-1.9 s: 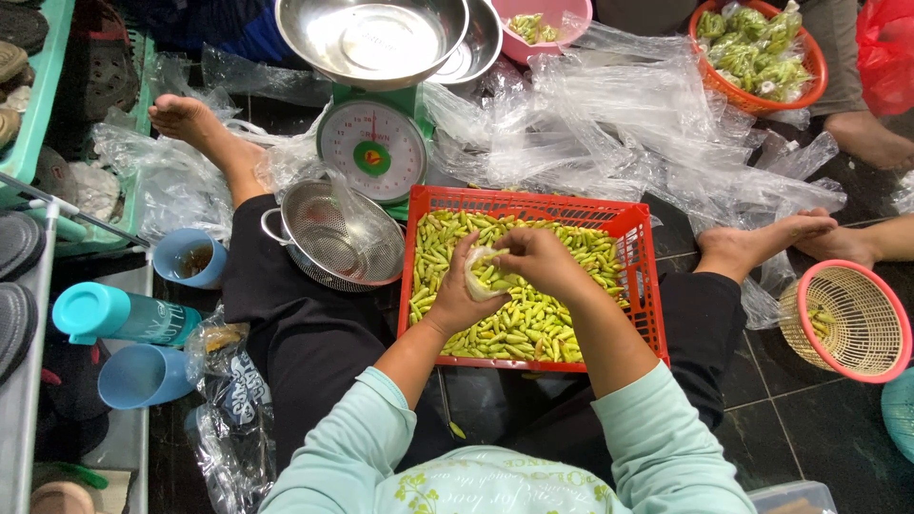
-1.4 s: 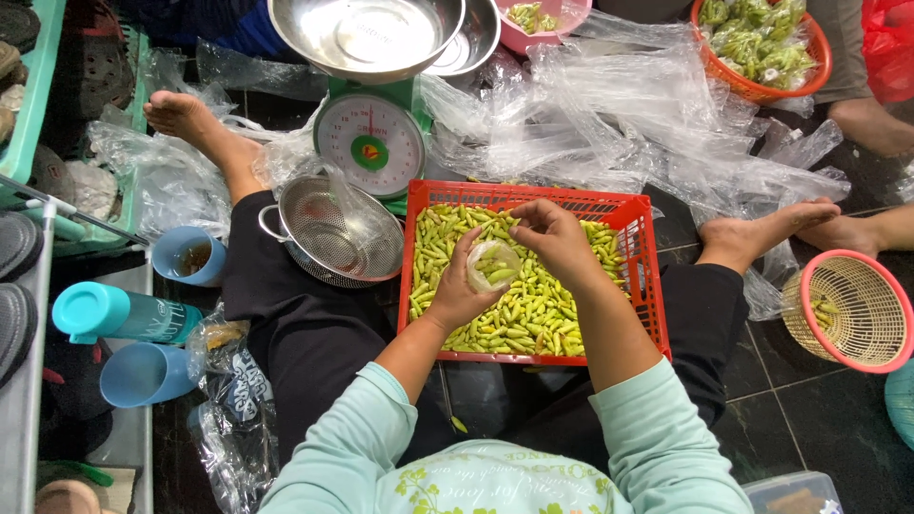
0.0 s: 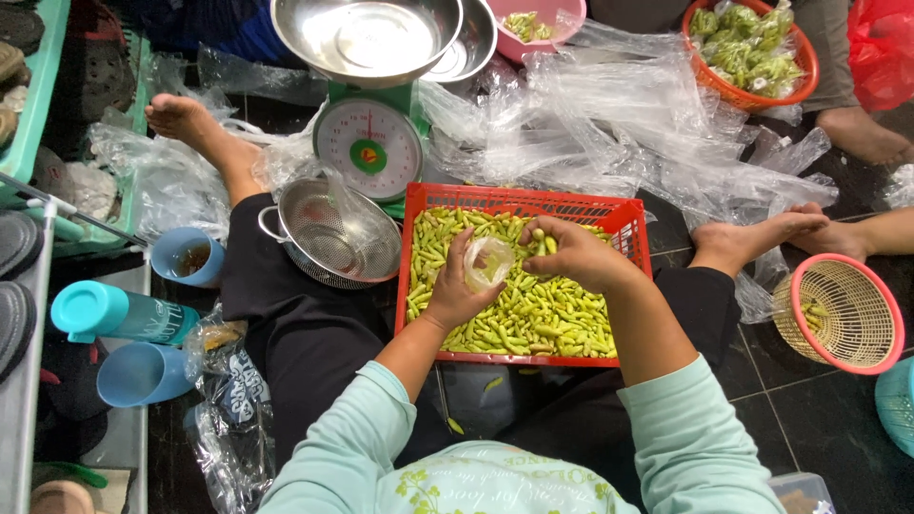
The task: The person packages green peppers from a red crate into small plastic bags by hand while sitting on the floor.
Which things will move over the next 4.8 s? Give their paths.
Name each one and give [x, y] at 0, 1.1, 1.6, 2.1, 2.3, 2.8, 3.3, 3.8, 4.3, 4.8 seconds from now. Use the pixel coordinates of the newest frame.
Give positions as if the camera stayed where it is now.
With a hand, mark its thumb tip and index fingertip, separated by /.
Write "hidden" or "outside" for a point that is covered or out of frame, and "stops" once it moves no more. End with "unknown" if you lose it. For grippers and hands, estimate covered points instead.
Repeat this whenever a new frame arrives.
small clear plastic bag: [487, 264] [488, 274] [476, 265] [479, 257] [483, 257] [480, 258] [439, 237] [472, 253] [479, 256] [484, 140]
left hand: [502, 286]/[466, 226] [511, 289]/[467, 237] [500, 281]/[448, 232] [501, 280]/[449, 224] [500, 282]/[454, 225] [500, 282]/[456, 225] [464, 249]/[395, 215] [493, 276]/[440, 221] [497, 281]/[453, 224] [483, 266]/[427, 216]
right hand: [522, 270]/[521, 242] [494, 305]/[504, 282] [478, 338]/[490, 289] [511, 315]/[508, 301] [526, 262]/[525, 245] [496, 248]/[483, 231] [491, 304]/[491, 272] [512, 261]/[509, 245] [502, 246]/[497, 232] [490, 87]/[489, 78]

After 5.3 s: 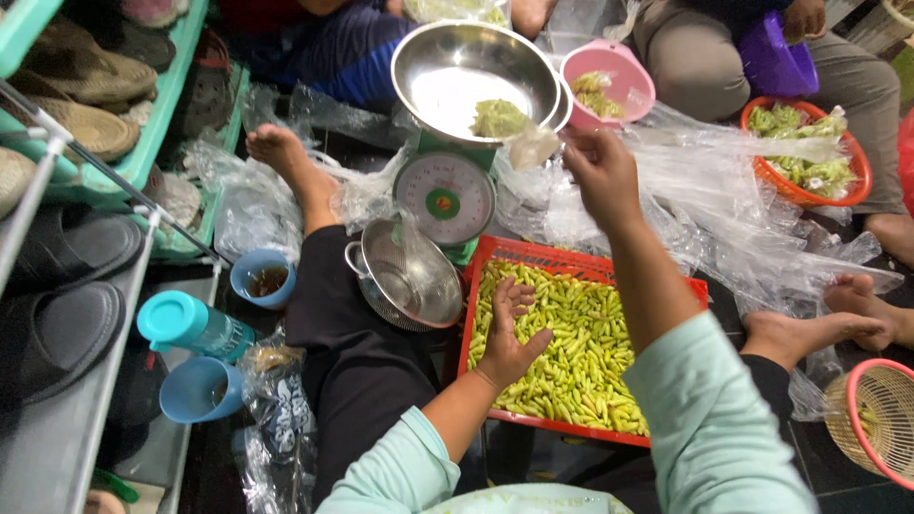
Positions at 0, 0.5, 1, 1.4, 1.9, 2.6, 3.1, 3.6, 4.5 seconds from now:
small clear plastic bag: [510, 127] [511, 124] [511, 124] [505, 120] [556, 341] [621, 343] [601, 395] [647, 372] [567, 404]
left hand: [553, 332]/[510, 276] [547, 334]/[523, 295] [546, 330]/[524, 294] [546, 331]/[524, 296] [587, 363]/[555, 303] [580, 368]/[577, 372] [566, 367]/[569, 363] [561, 369]/[559, 365] [586, 381]/[590, 379]
right hand: [565, 150]/[570, 137] [574, 308]/[571, 303] [549, 248]/[580, 226] [540, 120]/[534, 130] [574, 349]/[569, 338] [586, 420]/[558, 386] [631, 411]/[638, 419] [593, 410]/[602, 371] [604, 384]/[593, 376]

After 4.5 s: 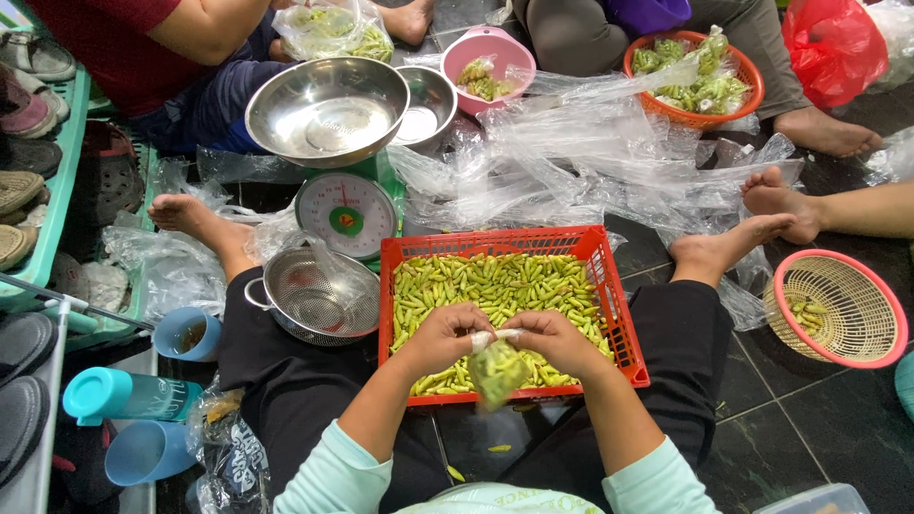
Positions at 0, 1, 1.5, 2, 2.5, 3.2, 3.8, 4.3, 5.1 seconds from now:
small clear plastic bag: [494, 368] [479, 336] [490, 327] [485, 322] [482, 335] [521, 363] [717, 57] hidden hidden
small clear plastic bag: hidden hidden hidden hidden hidden hidden hidden [568, 181] [502, 273]
left hand: [489, 340]/[493, 337] [476, 329]/[481, 325] [492, 342]/[493, 339] [487, 334]/[492, 333] [480, 329]/[488, 314] [520, 342]/[522, 341] [516, 334]/[515, 314] [524, 342]/[525, 332] [496, 321]/[498, 321]
right hand: [511, 338]/[501, 334] [476, 345]/[479, 335] [496, 332]/[501, 325] [489, 333]/[490, 324] [483, 341]/[484, 344] [542, 334]/[540, 334] [742, 74]/[749, 54] [599, 212]/[591, 209] [522, 323]/[529, 311]

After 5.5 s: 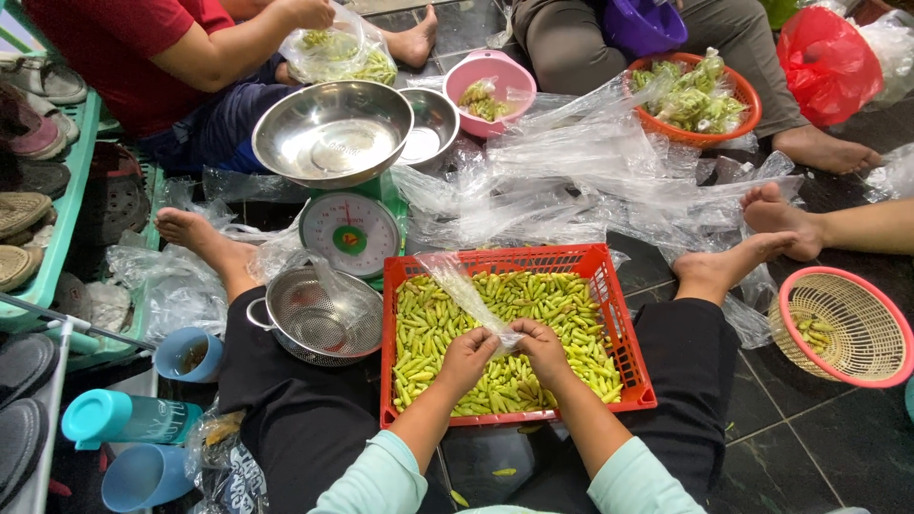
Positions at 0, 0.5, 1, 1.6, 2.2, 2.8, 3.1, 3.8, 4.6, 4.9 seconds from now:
small clear plastic bag: [467, 297] [471, 292] [461, 309] [488, 309] [471, 302] [497, 303] [485, 337] [487, 340] [480, 339] [479, 334]
left hand: [496, 338]/[496, 346] [500, 361]/[490, 350] [488, 343]/[484, 335] [487, 348]/[477, 333] [467, 326]/[467, 326] [485, 340]/[483, 335] [498, 371]/[496, 317] [474, 347]/[482, 305] [497, 345]/[462, 313] [495, 342]/[463, 309]
right hand: [513, 342]/[506, 333] [499, 329]/[500, 332] [502, 326]/[501, 327] [502, 330]/[503, 334] [492, 343]/[477, 337] [494, 345]/[492, 350] [489, 360]/[493, 364] [485, 350]/[482, 335] [530, 329]/[555, 316] [515, 332]/[540, 314]

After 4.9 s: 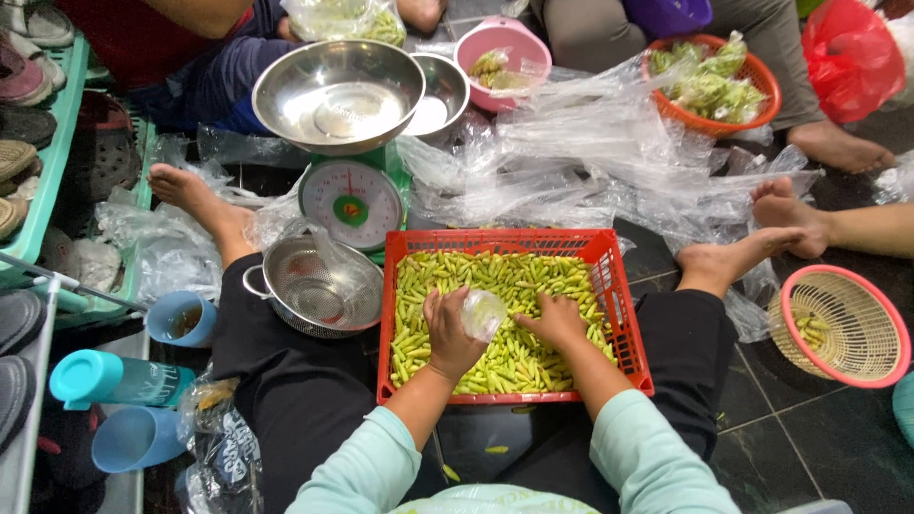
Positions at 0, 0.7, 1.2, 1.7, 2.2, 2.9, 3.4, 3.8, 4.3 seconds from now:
small clear plastic bag: [481, 314] [480, 303] [479, 303] [471, 298] [484, 307] [473, 295] [479, 294] stops
left hand: [497, 322]/[467, 288] [489, 320]/[463, 278] [497, 317]/[469, 277] [493, 311]/[445, 271] [501, 324]/[457, 288] [490, 309]/[439, 267] [494, 310]/[449, 267] [499, 313]/[460, 269] [507, 318]/[472, 266]
right hand: [516, 314]/[541, 298] [514, 348]/[508, 329] [499, 312]/[490, 284] [511, 263]/[508, 253] [498, 372]/[505, 330] [521, 317]/[518, 295] [502, 271]/[486, 260] [498, 287]/[496, 273] [496, 288]/[497, 266]

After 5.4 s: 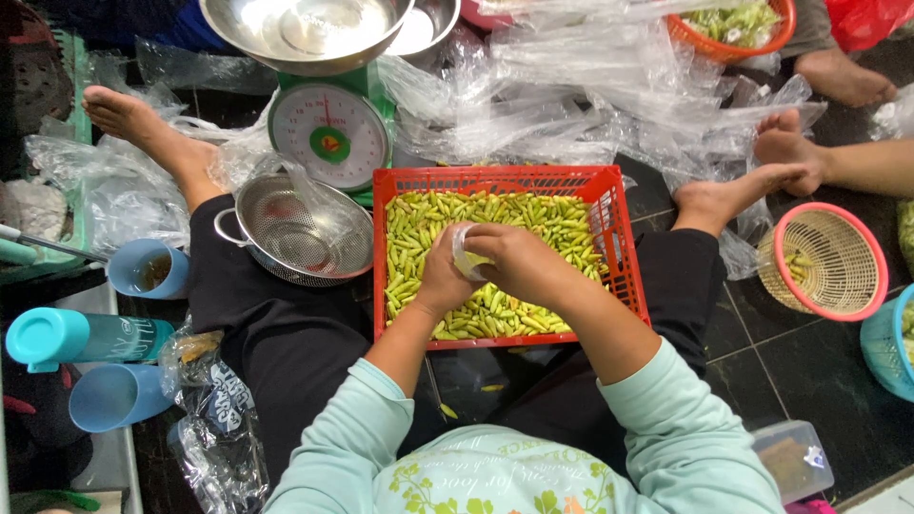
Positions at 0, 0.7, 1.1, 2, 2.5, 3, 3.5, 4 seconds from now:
small clear plastic bag: [468, 253] [450, 255] [451, 250] [444, 246] [442, 253] stops
left hand: [495, 272]/[481, 230] [472, 271]/[455, 229] [476, 265]/[455, 222] [469, 269]/[432, 202] [473, 271]/[426, 206] [465, 269]/[417, 205] [473, 273]/[431, 208] [466, 266]/[421, 206]
right hand: [480, 273]/[463, 252] [468, 318]/[479, 279] [494, 289]/[486, 275] [490, 225]/[469, 215] [452, 318]/[460, 272] [498, 268]/[485, 248] [464, 247]/[437, 234] [450, 329]/[460, 284]

